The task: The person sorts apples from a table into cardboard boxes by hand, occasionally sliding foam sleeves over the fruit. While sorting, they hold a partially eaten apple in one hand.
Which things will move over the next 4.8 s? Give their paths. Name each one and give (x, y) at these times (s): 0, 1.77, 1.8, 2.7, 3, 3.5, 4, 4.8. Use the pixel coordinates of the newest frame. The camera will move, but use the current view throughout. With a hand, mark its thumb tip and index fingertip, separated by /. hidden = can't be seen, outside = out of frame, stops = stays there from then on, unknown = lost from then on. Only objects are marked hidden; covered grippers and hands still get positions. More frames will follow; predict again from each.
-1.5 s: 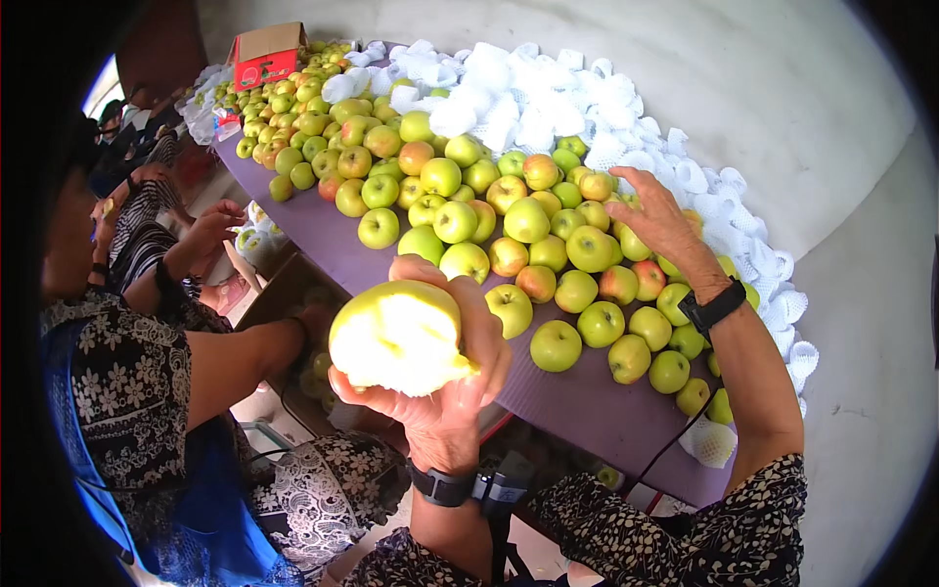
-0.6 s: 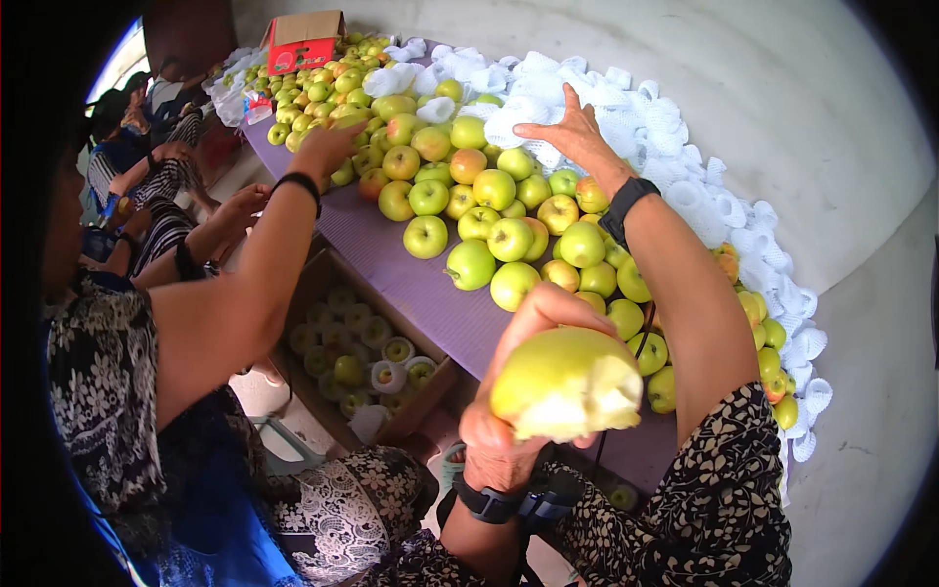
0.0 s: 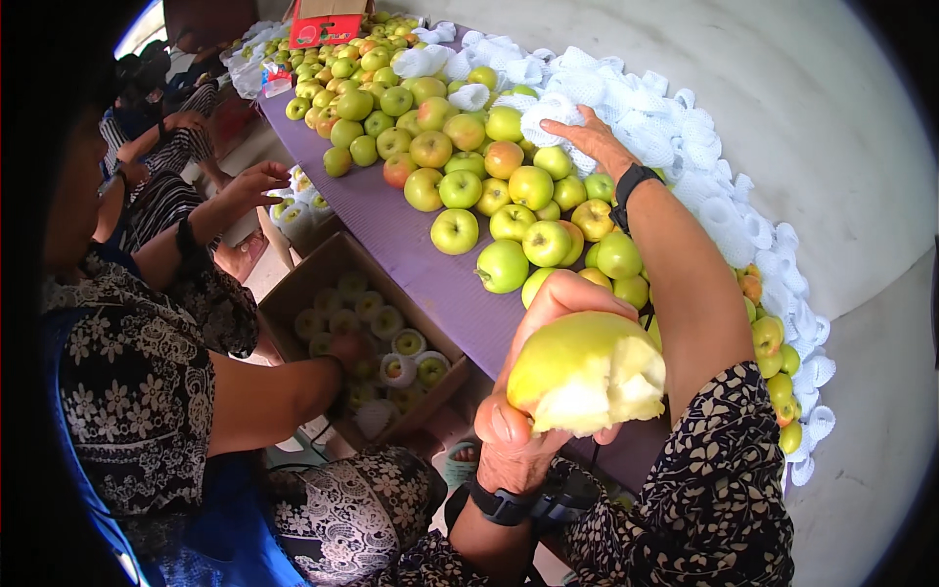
partially eaten apple: (587, 373) (650, 452) (652, 449) (594, 427) (590, 430) (639, 450) (657, 451) (571, 428)
yellow-green apple: (531, 186) (531, 186) (531, 186) (531, 186) (531, 186) (531, 186) (527, 184) (777, 288)
bunch of white foam sleeves: (552, 120) (604, 151) (603, 151) hidden hidden hidden hidden hidden
left hand: (440, 451)/(607, 300) (586, 521)/(688, 399) (594, 517)/(689, 393) (488, 491)/(632, 374) (514, 489)/(612, 356) (519, 521)/(676, 399) (535, 533)/(689, 397) (480, 513)/(602, 347)
right hand: (543, 132)/(583, 105) (592, 168)/(601, 153) (588, 174)/(592, 163) (820, 274)/(839, 256) (710, 216)/(722, 178) (634, 178)/(637, 136) (522, 206)/(519, 163) (788, 292)/(784, 272)

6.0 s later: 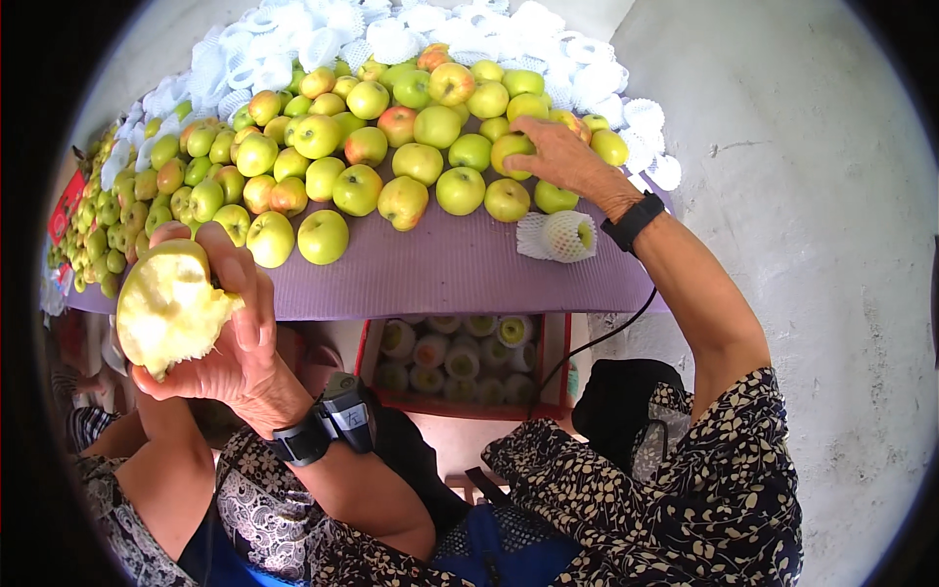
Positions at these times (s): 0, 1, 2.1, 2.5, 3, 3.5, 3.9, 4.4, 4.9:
partially eaten apple: (173, 308) (100, 371) (167, 228) (202, 194) (334, 212) (377, 296) outside hidden hidden
left hand: (139, 386)/(184, 217) (103, 453)/(89, 291) (121, 282)/(196, 170) (155, 232)/(215, 161) (239, 224)/(361, 165) (306, 380)/(426, 207) outside outside unknown
right hand: (513, 163)/(515, 133) (375, 564)/outside (526, 555)/outside (518, 566)/outside (700, 192)/(691, 202) (700, 205)/(703, 196) (582, 253)/(578, 222) (468, 372)/(457, 355) (440, 388)/(431, 374)

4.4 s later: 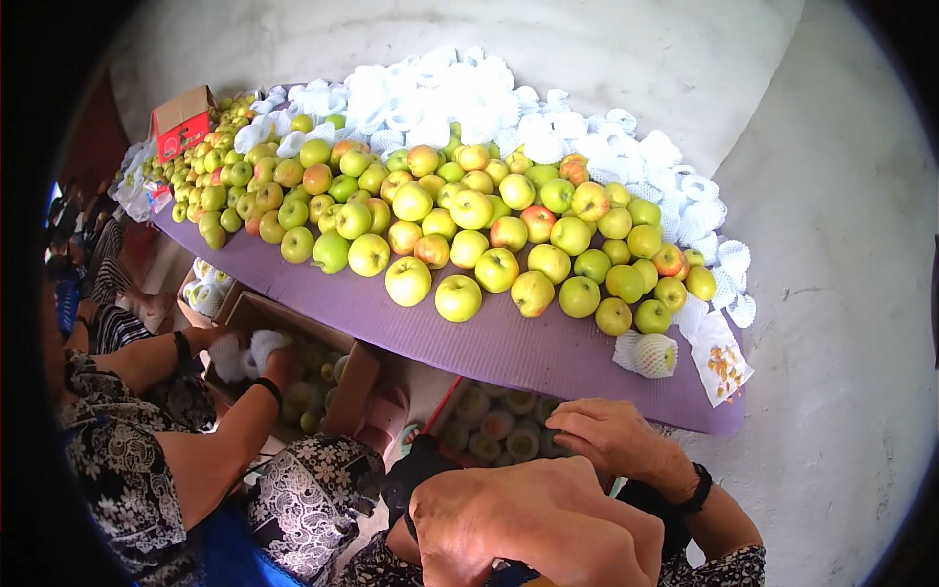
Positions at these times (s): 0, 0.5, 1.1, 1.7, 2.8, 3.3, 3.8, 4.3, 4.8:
partially eaten apple: hidden hidden hidden hidden (471, 428) (407, 340) (384, 301) (413, 289) (422, 311)
white foam sleeve: (430, 135) (430, 135) (430, 135) (430, 135) (430, 135) (430, 135) (430, 135) (495, 96) (644, 102)
left hand: outside outside outside/(633, 554) outside/(608, 541) (344, 524)/(522, 435) (350, 369)/(441, 300) (315, 360)/(402, 252) (355, 332)/(424, 245) (365, 374)/(432, 257)
right hand: (563, 442)/(559, 426) (532, 449)/(528, 437) (529, 423)/(526, 414) (528, 428)/(515, 413) (527, 368)/(522, 363) (523, 216)/(518, 192) (464, 162)/(471, 130) (471, 141)/(491, 139) (644, 129)/(660, 128)

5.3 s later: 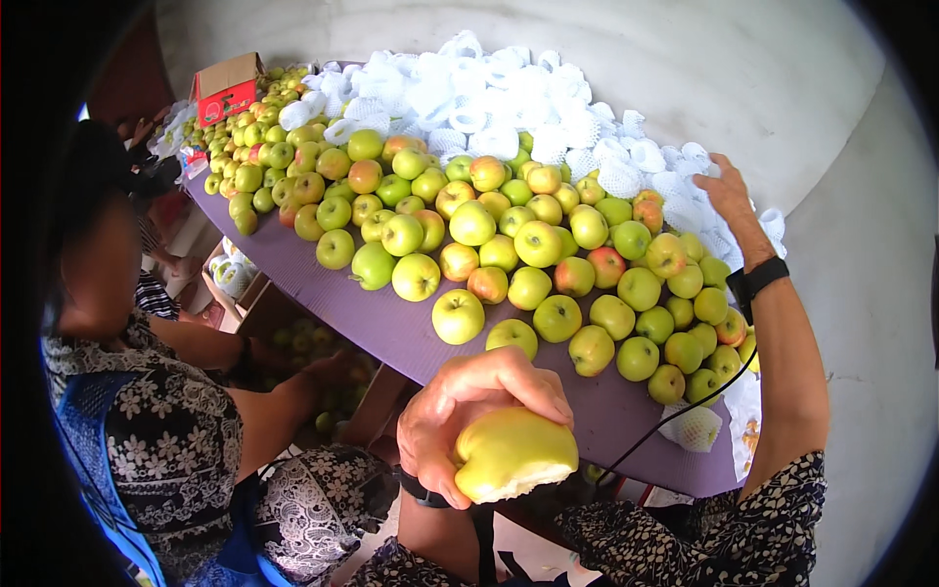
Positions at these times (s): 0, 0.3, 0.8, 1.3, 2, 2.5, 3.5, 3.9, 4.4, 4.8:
partially eaten apple: (514, 456) (473, 437) (472, 381) (496, 345) (453, 301) (424, 252) (450, 255) (429, 253) (338, 261) (357, 265)
white foam sleeve: hidden hidden hidden hidden (546, 134) (546, 134) (600, 179) (596, 178) (755, 164) hidden
left hand: (427, 518)/(553, 416) (386, 503)/(512, 397) (400, 451)/(506, 337) (456, 394)/(516, 302) (398, 330)/(457, 256) (368, 281)/(411, 233) (421, 254)/(453, 216) (364, 275)/(421, 233) (301, 282)/(335, 251) (315, 287)/(351, 254)
right hand: (696, 179)/(711, 158) (607, 173)/(610, 136) (517, 173)/(510, 149) (532, 156)/(534, 149) (740, 186)/(751, 170) (576, 153)/(575, 129) (602, 171)/(613, 143) (610, 171)/(606, 165) (760, 158)/(778, 149) (531, 155)/(524, 107)

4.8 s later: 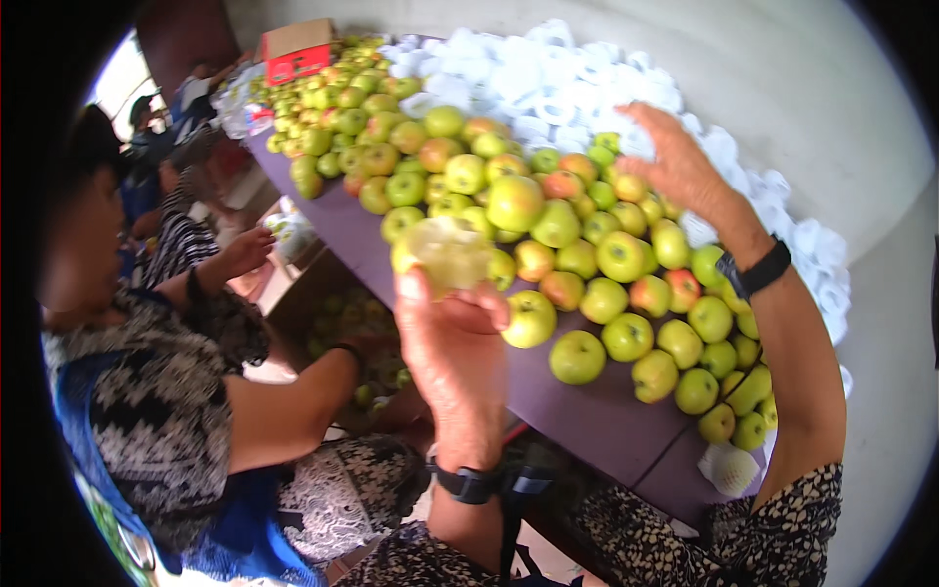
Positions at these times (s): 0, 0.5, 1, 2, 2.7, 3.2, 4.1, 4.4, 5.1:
partially eaten apple: (442, 257) (436, 264) (389, 277) (493, 303) (493, 311) (571, 324) (713, 393) (702, 386) (643, 347)
large blemished green apple: (515, 203) (514, 209) (479, 218) (741, 338) (748, 345) stops
left hand: (391, 276)/(435, 242) (413, 276)/(429, 255) (333, 290)/(382, 259) (425, 309)/(492, 278) (419, 322)/(487, 281) (511, 337)/(574, 305) (705, 403)/(715, 372) (688, 399)/(702, 357) (615, 338)/(639, 312)
right hand: (633, 162)/(630, 108) (526, 237)/(490, 197) (499, 239)/(474, 212) (732, 362)/(755, 330) (653, 583)/outside outside outside (860, 518)/(817, 516) (768, 420)/(803, 396)

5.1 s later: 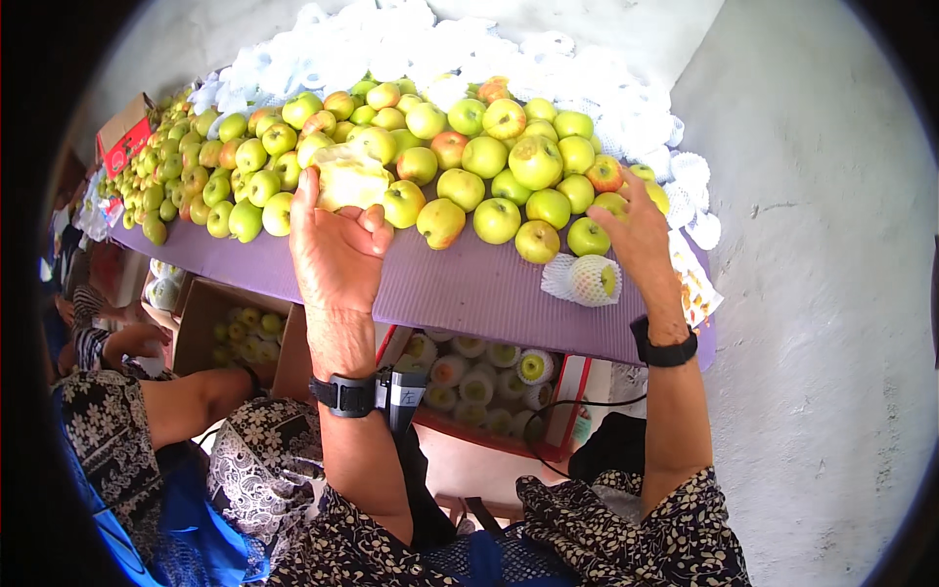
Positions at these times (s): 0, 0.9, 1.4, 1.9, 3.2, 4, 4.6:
partially eaten apple: (349, 178) (264, 194) (270, 187) (287, 184) (290, 182) (288, 182) (346, 185)
large blemished green apple: (536, 161) (533, 153) (481, 204) (476, 225) (446, 267) (445, 264) (459, 249)
left hand: (299, 173)/(343, 158) (219, 201)/(261, 177) (227, 195)/(262, 174) (243, 186)/(273, 172) (240, 181)/(279, 164) (241, 185)/(283, 168) (280, 186)/(360, 158)
right hand: (597, 213)/(627, 177) (521, 176)/(549, 134) (513, 202)/(479, 188) (525, 214)/(452, 225) (462, 264)/(456, 233) (461, 267)/(452, 233) (475, 276)/(472, 216)

